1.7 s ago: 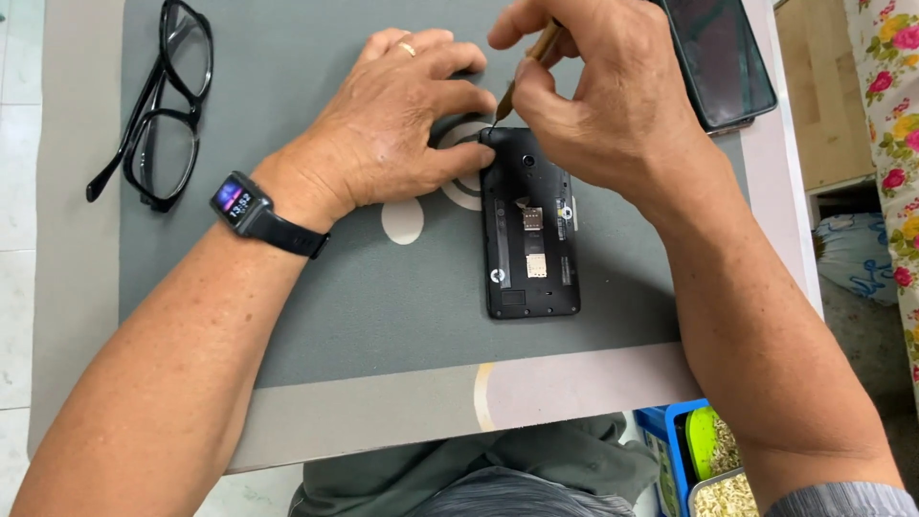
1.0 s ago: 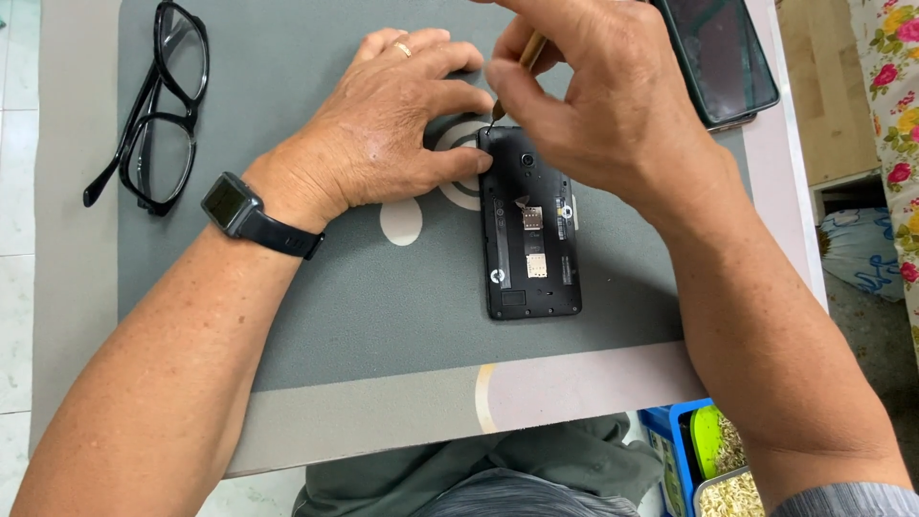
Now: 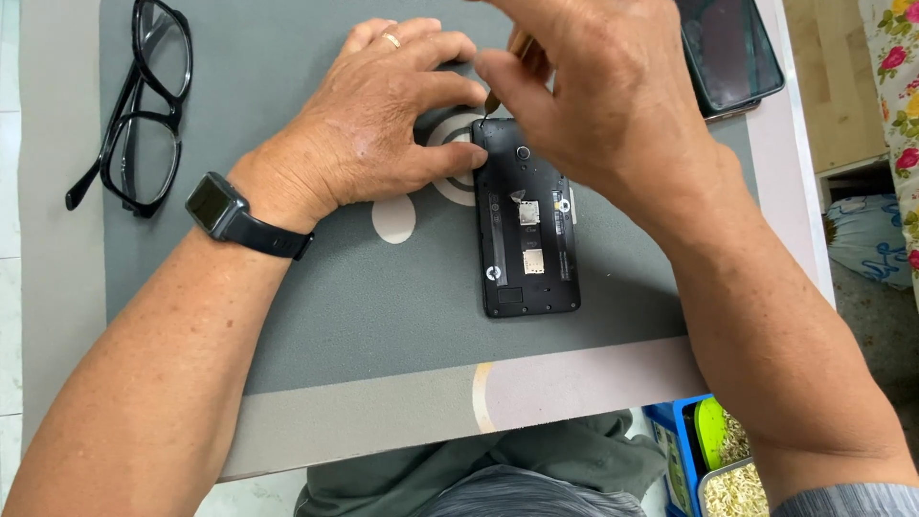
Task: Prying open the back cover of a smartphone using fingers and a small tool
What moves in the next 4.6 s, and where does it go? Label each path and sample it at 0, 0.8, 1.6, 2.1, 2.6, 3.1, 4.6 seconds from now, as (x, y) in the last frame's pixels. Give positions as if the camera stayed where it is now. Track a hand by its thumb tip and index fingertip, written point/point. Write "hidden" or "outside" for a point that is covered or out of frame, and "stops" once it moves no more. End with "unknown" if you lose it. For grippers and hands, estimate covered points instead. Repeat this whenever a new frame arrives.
small brass-colored screwdriver: (517, 57) (521, 55) (527, 56) (527, 57) (528, 57) (535, 53) (634, 61)
right hand: (504, 46)/(526, 55) (519, 57)/(526, 64) (536, 63)/(470, 15) (524, 48)/(481, 0) (532, 60)/(479, 8) (531, 45)/(493, 9) (619, 48)/(608, 7)

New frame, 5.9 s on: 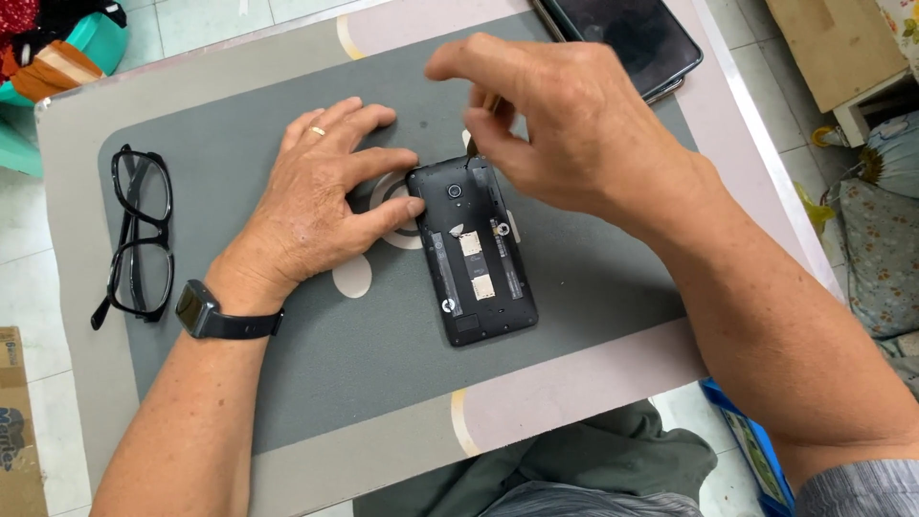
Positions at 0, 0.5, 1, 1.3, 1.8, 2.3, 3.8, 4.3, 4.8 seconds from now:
small brass-colored screwdriver: (491, 106) (477, 116) (480, 116) (474, 122) (482, 102) (486, 104) (490, 118) (484, 112) (498, 108)
left hand: (416, 207)/(415, 166) (421, 209)/(415, 166) (431, 210)/(409, 161) (434, 207)/(399, 166) (433, 205)/(402, 161) (433, 204)/(401, 162) outside/(300, 491) unknown
right hand: (486, 109)/(434, 80) (483, 122)/(420, 87) (463, 112)/(433, 84) (487, 120)/(417, 97) (463, 98)/(432, 70) (459, 99)/(445, 68) (500, 109)/(449, 82) (479, 96)/(431, 74) (506, 110)/(446, 72)

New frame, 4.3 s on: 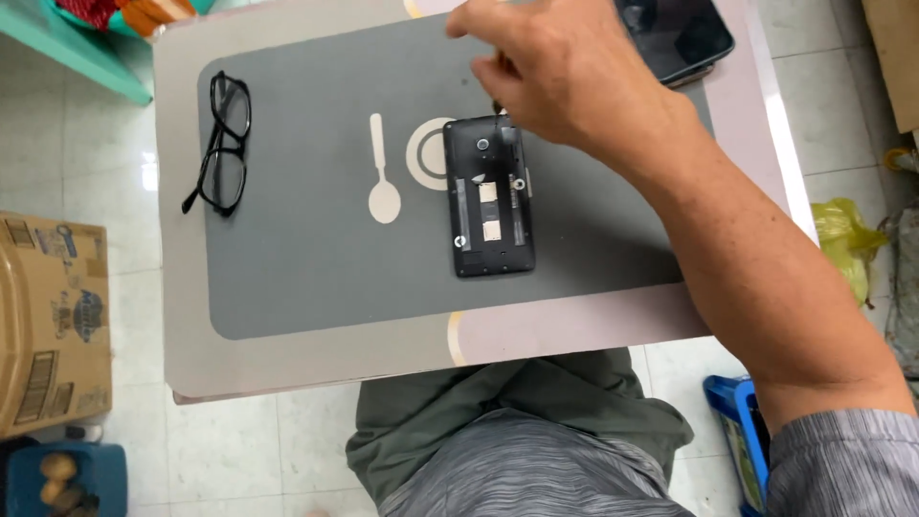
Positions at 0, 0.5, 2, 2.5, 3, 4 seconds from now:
small brass-colored screwdriver: (500, 72) (511, 69) (494, 83) (516, 64) stops
right hand: (498, 57)/(458, 34) (519, 71)/(469, 33) (491, 70)/(457, 51) (504, 54)/(480, 38) (508, 57)/(482, 35) (514, 60)/(484, 48)

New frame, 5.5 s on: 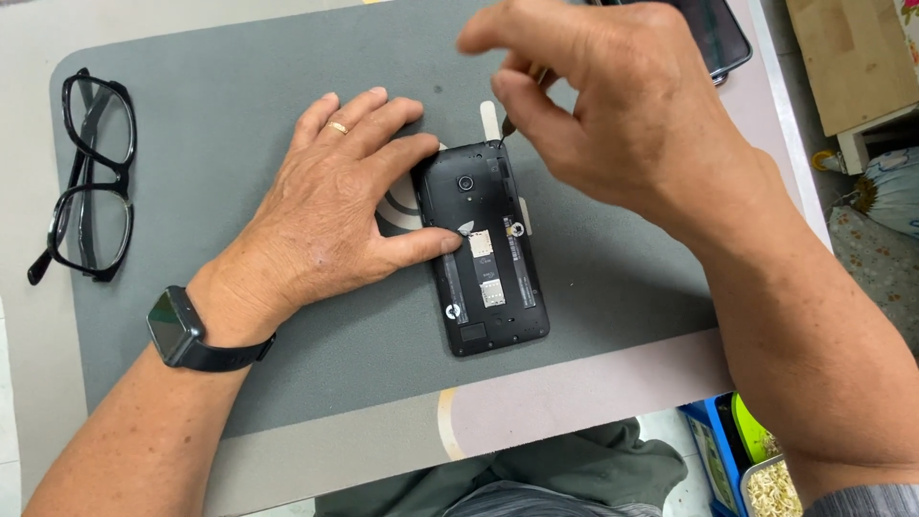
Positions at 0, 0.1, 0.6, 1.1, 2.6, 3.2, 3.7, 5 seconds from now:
right hand: (514, 66)/(472, 49) (517, 67)/(477, 32) (525, 82)/(466, 32) (515, 67)/(481, 38) (519, 75)/(469, 46) (524, 79)/(512, 67) (506, 64)/(486, 23) (524, 69)/(477, 42)

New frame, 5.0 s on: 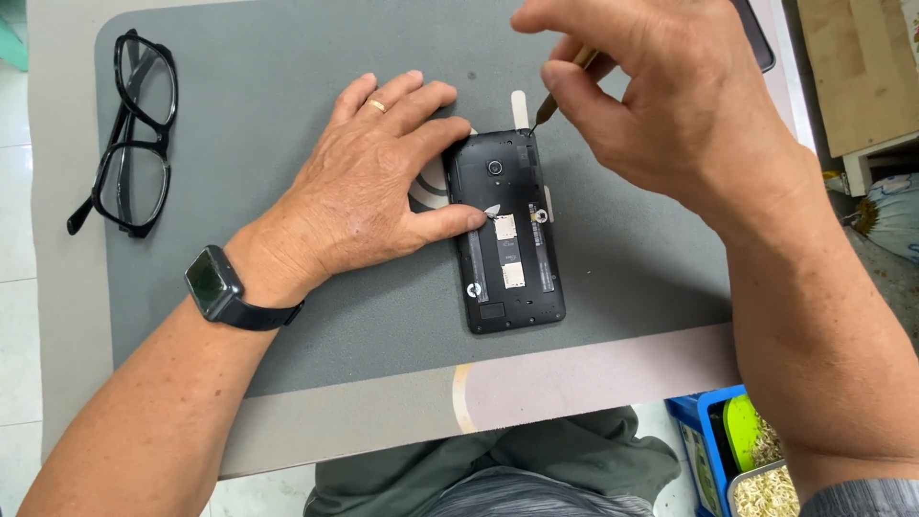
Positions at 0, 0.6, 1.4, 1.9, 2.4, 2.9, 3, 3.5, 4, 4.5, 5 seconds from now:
right hand: (568, 56)/(528, 26) (529, 69)/(553, 23) (545, 40)/(575, 46) (570, 61)/(528, 24) (567, 60)/(535, 21) (564, 64)/(529, 24) (572, 73)/(524, 24) (574, 72)/(519, 32) (563, 77)/(529, 34) (567, 64)/(535, 19) (584, 71)/(540, 17)

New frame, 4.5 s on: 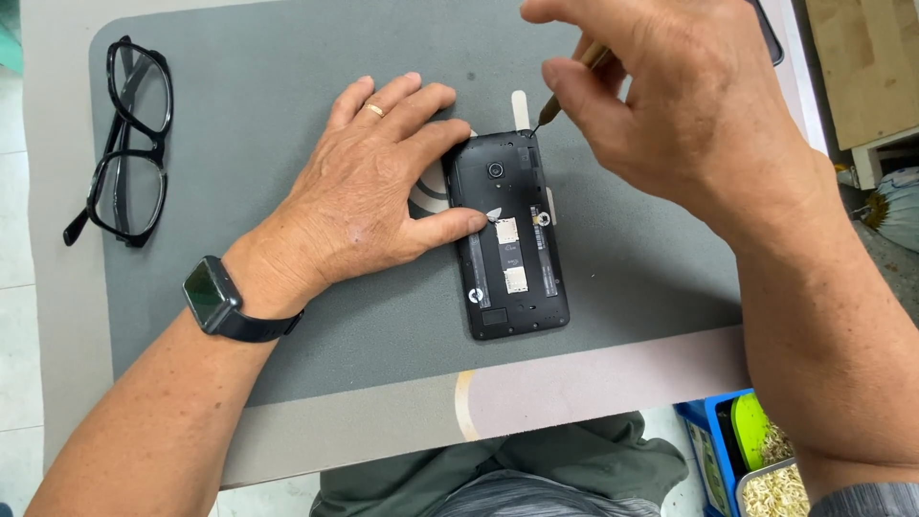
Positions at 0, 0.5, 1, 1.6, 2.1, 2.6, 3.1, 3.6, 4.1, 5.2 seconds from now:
small brass-colored screwdriver: (583, 66) (581, 67) (577, 71) (582, 68) (580, 64) (582, 62) (585, 63) (586, 62) (582, 67) (567, 81)
right hand: (568, 61)/(534, 16) (586, 68)/(539, 14) (570, 65)/(533, 25) (551, 70)/(542, 17) (562, 59)/(543, 21) (569, 50)/(545, 24) (580, 46)/(543, 18) (583, 47)/(543, 17) (577, 53)/(534, 20) (550, 74)/(517, 30)

